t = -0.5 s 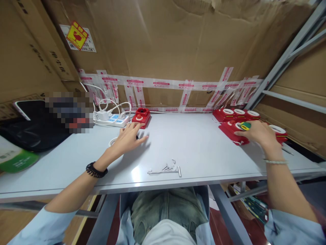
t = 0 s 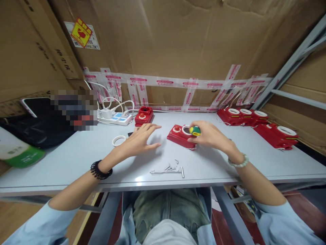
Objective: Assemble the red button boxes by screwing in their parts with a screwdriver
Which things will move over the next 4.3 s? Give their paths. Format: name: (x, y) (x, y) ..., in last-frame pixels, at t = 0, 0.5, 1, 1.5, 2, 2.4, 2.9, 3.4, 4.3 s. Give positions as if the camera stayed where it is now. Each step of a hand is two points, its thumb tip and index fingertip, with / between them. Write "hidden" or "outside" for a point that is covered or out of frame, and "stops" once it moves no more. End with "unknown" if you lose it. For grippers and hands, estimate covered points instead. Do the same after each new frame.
green and yellow screwdriver: (195, 131) (200, 125) (200, 123) (200, 123) (199, 122) (198, 123) (195, 126) (194, 126) (208, 119)
red button box with white ring: (181, 136) (163, 143) (160, 133) (160, 132) (158, 131) (156, 130) stops
left hand: (160, 144)/(161, 128) (167, 152)/(173, 130) (163, 143)/(165, 121) (162, 141)/(163, 119) (162, 140)/(162, 118) (161, 138)/(161, 117) (158, 136)/(159, 116) (159, 138)/(160, 117) (160, 139)/(161, 117)
right hand: (190, 138)/(191, 131) (189, 115)/(191, 120) (203, 110)/(205, 115) (203, 112)/(204, 117) (204, 112)/(204, 117) (202, 118)/(203, 118) (202, 114)/(203, 126) (199, 121)/(201, 115) (209, 108)/(212, 106)

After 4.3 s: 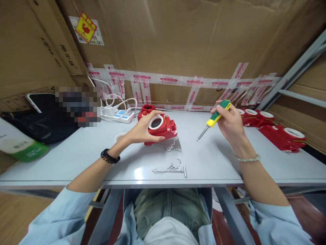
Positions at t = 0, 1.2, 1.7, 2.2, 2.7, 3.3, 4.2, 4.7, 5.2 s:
green and yellow screwdriver: (213, 119) (188, 133) (178, 145) (224, 157) (218, 168) (203, 127) (192, 126) stops
red button box with white ring: (160, 129) (162, 129) (158, 125) (159, 127) (162, 138) (171, 145) stops
small metal hammer with chain: (169, 147) (169, 147) (164, 145) (205, 156) (197, 173) stops
left hand: (164, 137)/(165, 115) (164, 139)/(168, 117) (160, 134)/(163, 114) (161, 136)/(163, 116) (166, 146)/(171, 126) (179, 155)/(181, 135) stops
right hand: (215, 107)/(218, 105) (180, 138)/(179, 138) (177, 149)/(175, 151) (221, 159)/(219, 161) (214, 171)/(212, 173) (202, 104)/(204, 117) (185, 109)/(193, 110) (186, 126)/(191, 122) (190, 126)/(187, 122)

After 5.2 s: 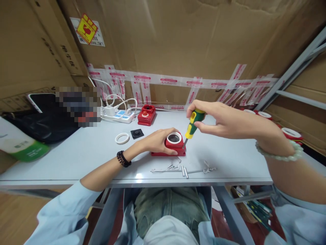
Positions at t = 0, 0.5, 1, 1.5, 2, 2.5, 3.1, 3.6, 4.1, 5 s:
green and yellow screwdriver: (193, 126) (191, 124) (192, 122) (190, 123) (193, 125) (189, 122) (190, 123) (216, 111) (204, 113) (193, 117)
left hand: (177, 155)/(181, 135) (179, 154)/(181, 133) (190, 142)/(187, 144) (191, 143)/(186, 145) (191, 145)/(187, 140) (190, 143)/(188, 141) (184, 149)/(184, 147) (185, 149)/(183, 149) (171, 166)/(171, 169) (181, 152)/(181, 133)
right hand: (190, 125)/(188, 121) (186, 123)/(185, 115) (184, 121)/(187, 110) (183, 123)/(185, 110) (181, 121)/(182, 117) (181, 121)/(185, 119) (185, 120)/(185, 119) (219, 100)/(209, 100) (199, 107)/(202, 107) (185, 114)/(195, 103)

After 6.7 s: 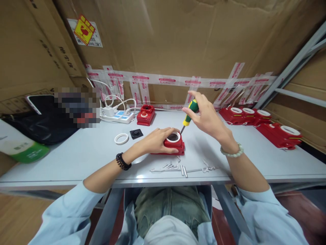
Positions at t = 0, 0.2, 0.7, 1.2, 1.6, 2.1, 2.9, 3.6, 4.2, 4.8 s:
green and yellow screwdriver: (189, 116) (188, 117) (187, 116) (185, 116) (186, 115) (186, 113) (188, 113) (185, 112) (187, 113) (196, 106)
left hand: (179, 152)/(180, 134) (179, 152)/(180, 134) (179, 151)/(180, 134) (184, 134)/(185, 128) (185, 129)/(182, 131) (185, 129)/(186, 129) (186, 129)/(182, 129) (185, 126)/(184, 126) (186, 127)/(183, 129) (185, 131)/(184, 131)
right hand: (185, 109)/(186, 94) (184, 111)/(183, 92) (184, 111)/(181, 94) (182, 112)/(179, 97) (180, 109)/(182, 100) (180, 109)/(183, 101) (179, 111)/(183, 103) (180, 111)/(184, 107) (182, 112)/(186, 109) (189, 102)/(195, 102)

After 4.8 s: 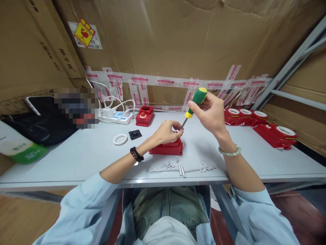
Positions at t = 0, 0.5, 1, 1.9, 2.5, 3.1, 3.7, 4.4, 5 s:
green and yellow screwdriver: (193, 107) (200, 102) (201, 103) (179, 108) (170, 115) (170, 116) (171, 116) (170, 117) (166, 116)
red button box with white ring: (167, 146) (167, 146) (167, 146) (170, 144) (175, 145) stops
left hand: (183, 132)/(183, 132) (181, 132)/(182, 127) (174, 140)/(175, 138) (166, 154)/(163, 134) (166, 157)/(164, 138) (151, 166)/(151, 163) (163, 169)/(164, 167) (163, 153)/(161, 143) (172, 154)/(171, 140)
right hand: (186, 103)/(192, 103) (198, 93)/(200, 94) (197, 95)/(197, 94) (175, 104)/(184, 94) (166, 113)/(171, 103) (165, 114)/(171, 105) (166, 115)/(171, 106) (165, 114)/(170, 106) (154, 109)/(166, 106)

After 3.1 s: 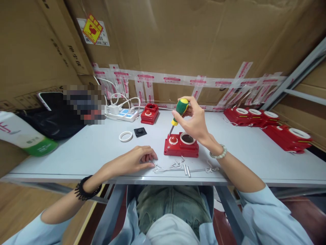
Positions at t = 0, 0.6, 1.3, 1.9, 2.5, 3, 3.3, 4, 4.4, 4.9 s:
green and yellow screwdriver: (178, 114) (178, 115) (178, 115) (173, 114) (173, 115) (176, 117) (177, 119) (173, 117) (172, 116) (170, 116)
left hand: (157, 164)/(156, 161) (169, 168)/(169, 166) (169, 152)/(167, 142) (178, 153)/(176, 139) (177, 153)/(176, 139) (177, 153)/(175, 140) (177, 154)/(175, 140) stops
right hand: (173, 113)/(179, 103) (173, 114)/(179, 105) (173, 113)/(178, 104) (161, 107)/(173, 104) (165, 103)/(175, 106) (168, 105)/(174, 104) (169, 107)/(172, 102) (163, 106)/(169, 96) (170, 109)/(168, 104) (170, 113)/(161, 103)

